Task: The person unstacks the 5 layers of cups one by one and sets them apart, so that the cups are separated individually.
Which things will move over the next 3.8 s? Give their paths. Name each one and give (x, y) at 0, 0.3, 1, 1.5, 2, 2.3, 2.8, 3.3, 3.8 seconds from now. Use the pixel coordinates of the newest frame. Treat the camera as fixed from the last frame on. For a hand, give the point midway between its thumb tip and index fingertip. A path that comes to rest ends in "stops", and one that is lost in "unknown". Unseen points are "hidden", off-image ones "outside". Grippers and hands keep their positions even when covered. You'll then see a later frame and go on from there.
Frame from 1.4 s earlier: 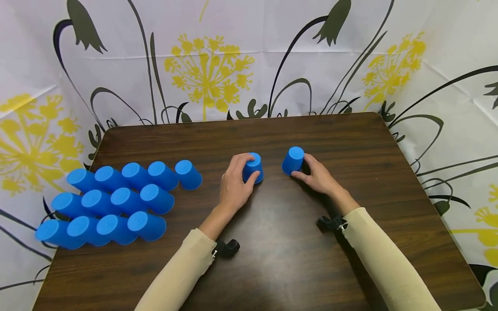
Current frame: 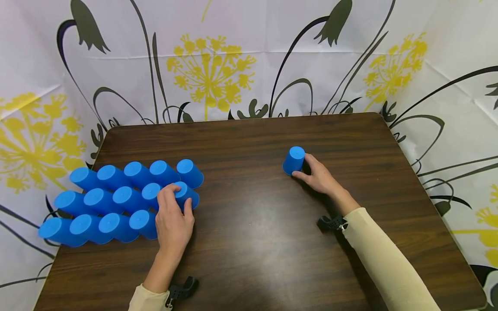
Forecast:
blue plastic cup: hidden hidden (294, 160) (290, 159) (242, 166) (223, 170) (215, 171) stops

